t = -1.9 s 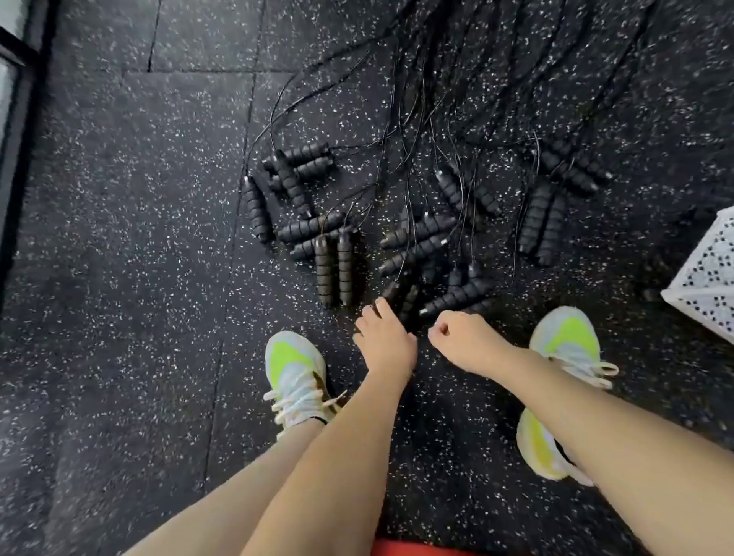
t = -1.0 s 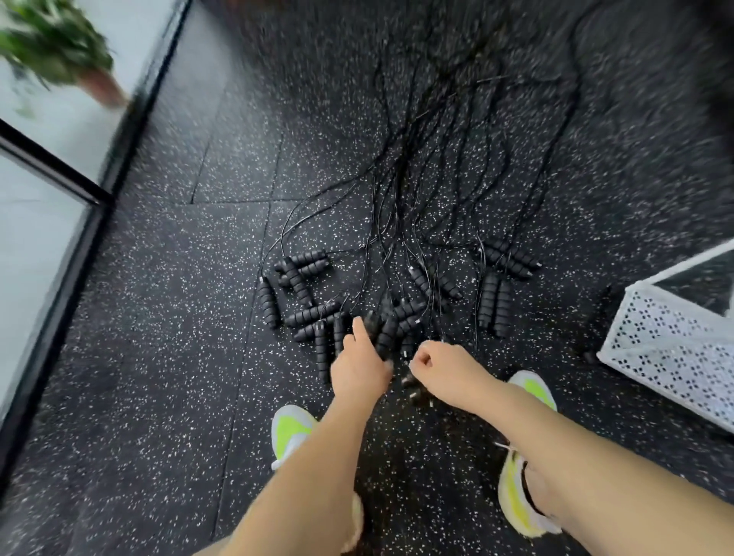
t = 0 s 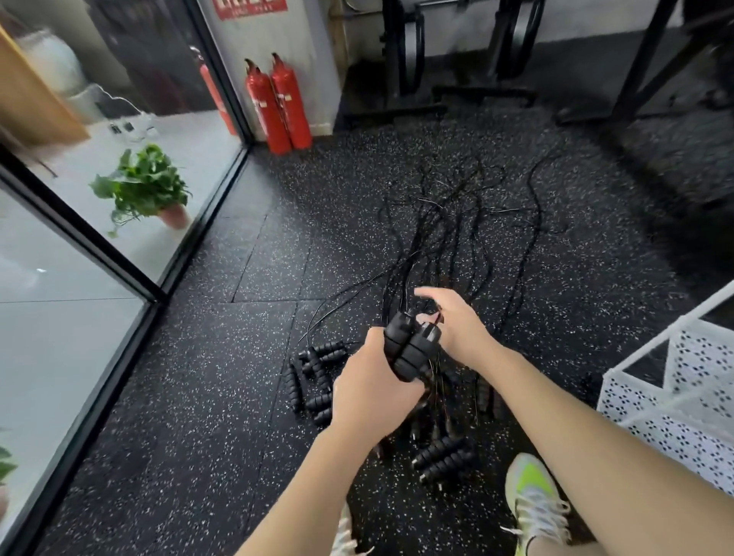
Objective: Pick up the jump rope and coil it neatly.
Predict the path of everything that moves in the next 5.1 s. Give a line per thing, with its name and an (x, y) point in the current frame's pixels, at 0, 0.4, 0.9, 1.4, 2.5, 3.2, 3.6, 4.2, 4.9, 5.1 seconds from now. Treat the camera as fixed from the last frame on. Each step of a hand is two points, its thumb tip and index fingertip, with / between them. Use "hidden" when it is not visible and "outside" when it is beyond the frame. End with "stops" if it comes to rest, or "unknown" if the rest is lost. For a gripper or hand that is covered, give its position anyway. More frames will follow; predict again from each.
black jump rope with foam handles: (409, 349) (380, 343) (390, 342) (389, 348) (413, 337) (492, 396) (498, 361) (467, 348) (415, 328) (413, 330)
left hand: (413, 375)/(396, 347) (405, 354)/(394, 350) (404, 333)/(408, 336) (406, 349)/(406, 346) (433, 363)/(425, 335) (498, 430)/(497, 369) (498, 391)/(497, 347) (500, 360)/(509, 332) (443, 305)/(432, 289) (438, 311)/(430, 298)
right hand: (429, 322)/(419, 294) (414, 325)/(416, 331) (439, 349)/(411, 333) (415, 313)/(412, 311) (455, 316)/(464, 297) (545, 354)/(533, 354) (546, 311)/(557, 351) (528, 301)/(521, 340) (471, 379)/(478, 415) (475, 358)/(443, 393)

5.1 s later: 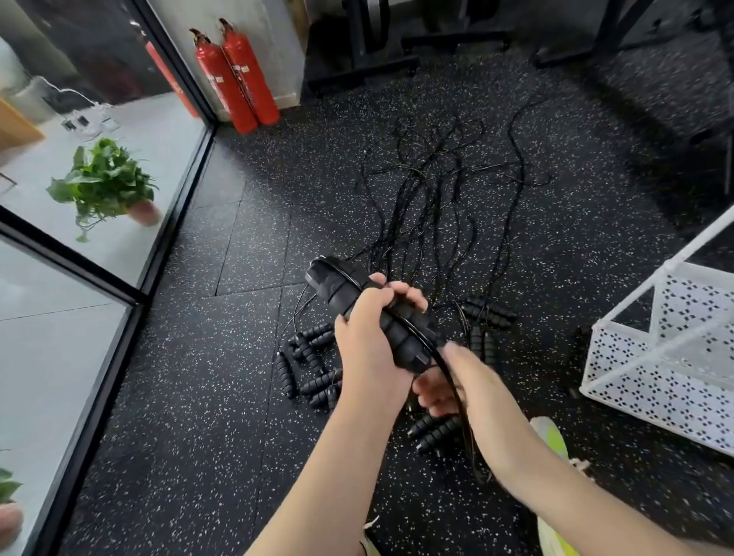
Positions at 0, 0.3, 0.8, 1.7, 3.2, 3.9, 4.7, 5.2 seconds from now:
black jump rope with foam handles: (375, 315) (426, 329) (466, 357) (458, 343) (471, 376) (407, 321) (462, 367) (440, 315)
left hand: (398, 293)/(388, 279) (469, 323)/(459, 303) (484, 385)/(467, 310) (444, 364)/(433, 340) (443, 379)/(456, 352) (382, 340)/(379, 331) (424, 363)/(435, 339) (426, 330)/(422, 302)
right hand: (439, 339)/(412, 377) (463, 313)/(437, 330) (482, 295)/(508, 339) (495, 334)/(495, 341) (489, 335)/(484, 332) (423, 375)/(426, 383) (471, 335)/(472, 324) (459, 333)/(448, 356)

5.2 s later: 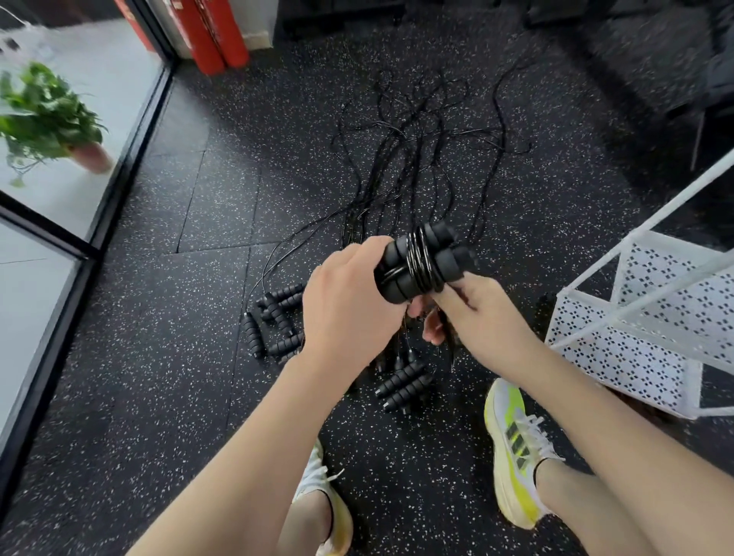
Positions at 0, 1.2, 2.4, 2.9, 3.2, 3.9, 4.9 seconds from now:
black jump rope with foam handles: (415, 266) (403, 277) (392, 247) (401, 280) (416, 300) (465, 292) (444, 296)
left hand: (400, 281)/(397, 252) (373, 299)/(373, 264) (374, 268)/(359, 237) (366, 301)/(360, 273) (398, 328)/(402, 280) (424, 329)/(436, 263) (401, 317)/(417, 266)
right hand: (434, 285)/(421, 309) (405, 306)/(415, 330) (394, 303)/(384, 335) (394, 322)/(384, 320) (414, 305)/(436, 290) (461, 278)/(455, 294) (428, 288)/(444, 275)

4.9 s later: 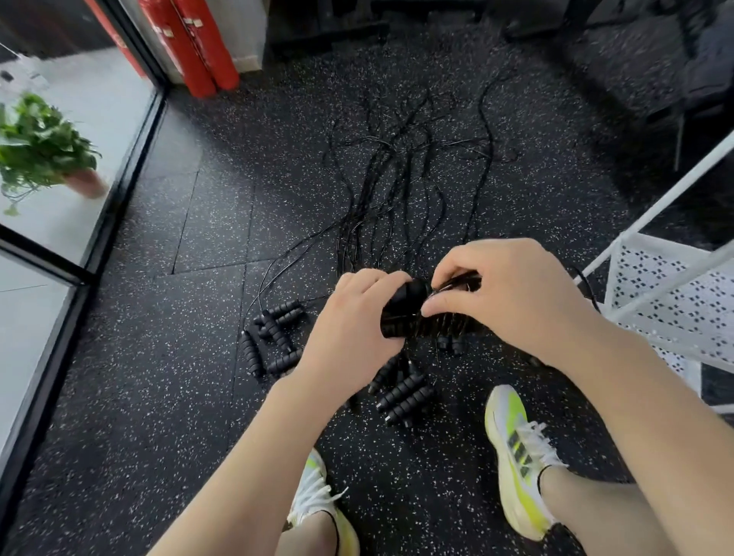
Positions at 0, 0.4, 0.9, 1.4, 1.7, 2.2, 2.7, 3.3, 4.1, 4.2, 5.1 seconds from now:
black jump rope with foam handles: (436, 310) (465, 323) (431, 251) (409, 251) (405, 270) (446, 320) (461, 285) (407, 231) (381, 236) (388, 239) (420, 261)
left hand: (395, 331)/(408, 280) (417, 343)/(438, 289) (426, 300)/(399, 239) (386, 300)/(369, 241) (378, 310)/(376, 248) (399, 347)/(419, 281) (405, 340)/(418, 271) (399, 291)/(384, 223) (376, 244)/(388, 244) (383, 246)/(397, 248) (398, 265)/(422, 276)
right hand: (419, 303)/(435, 289) (459, 283)/(452, 275) (421, 296)/(419, 318) (404, 317)/(410, 336) (415, 319)/(395, 303) (442, 285)/(436, 279) (443, 330)/(444, 348) (411, 276)/(391, 252) (414, 274)/(410, 262) (411, 278)/(409, 267) (462, 256)/(448, 254)

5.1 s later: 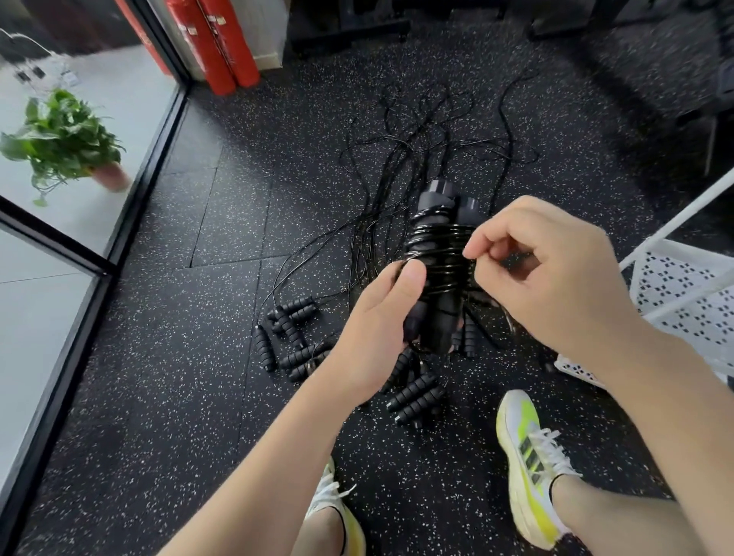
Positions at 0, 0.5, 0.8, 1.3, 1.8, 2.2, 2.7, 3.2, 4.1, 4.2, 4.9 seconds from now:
black jump rope with foam handles: (440, 261) (390, 235) (388, 234) (405, 244) (435, 254) (439, 259) (443, 260) (438, 263) (445, 274) (443, 276) (435, 275)
left hand: (418, 265)/(441, 277) (369, 240)/(400, 245) (378, 230)/(400, 243) (396, 245)/(411, 266) (423, 258)/(432, 274) (422, 261)/(435, 279) (430, 253)/(445, 275) (436, 294)/(439, 277) (438, 304)/(445, 274) (437, 307)/(447, 277) (427, 292)/(436, 283)
right hand: (483, 258)/(469, 255) (434, 302)/(428, 247) (443, 279)/(426, 234) (450, 280)/(429, 259) (433, 297)/(439, 284) (437, 297)/(432, 285) (443, 293)/(451, 281) (446, 296)/(450, 286) (451, 291)/(440, 293) (449, 299)/(440, 299) (445, 281)/(440, 275)

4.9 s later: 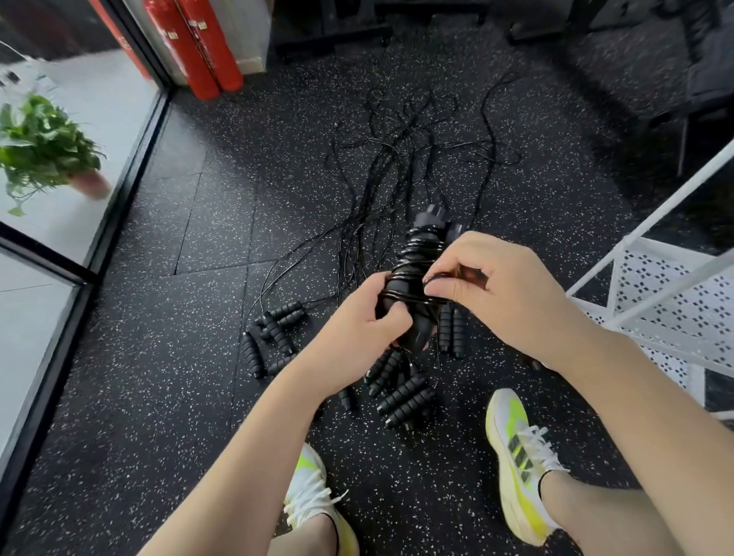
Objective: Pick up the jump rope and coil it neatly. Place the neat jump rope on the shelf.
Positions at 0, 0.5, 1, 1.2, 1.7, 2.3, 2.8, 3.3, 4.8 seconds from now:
black jump rope with foam handles: (419, 279) (429, 267) (591, 231) outside hidden hidden hidden hidden hidden
left hand: (411, 296)/(420, 286) (421, 293)/(433, 283) (580, 286)/(545, 199) outside unknown
right hand: (428, 285)/(423, 279) (448, 240)/(455, 232) (598, 217)/(603, 207) outside unknown

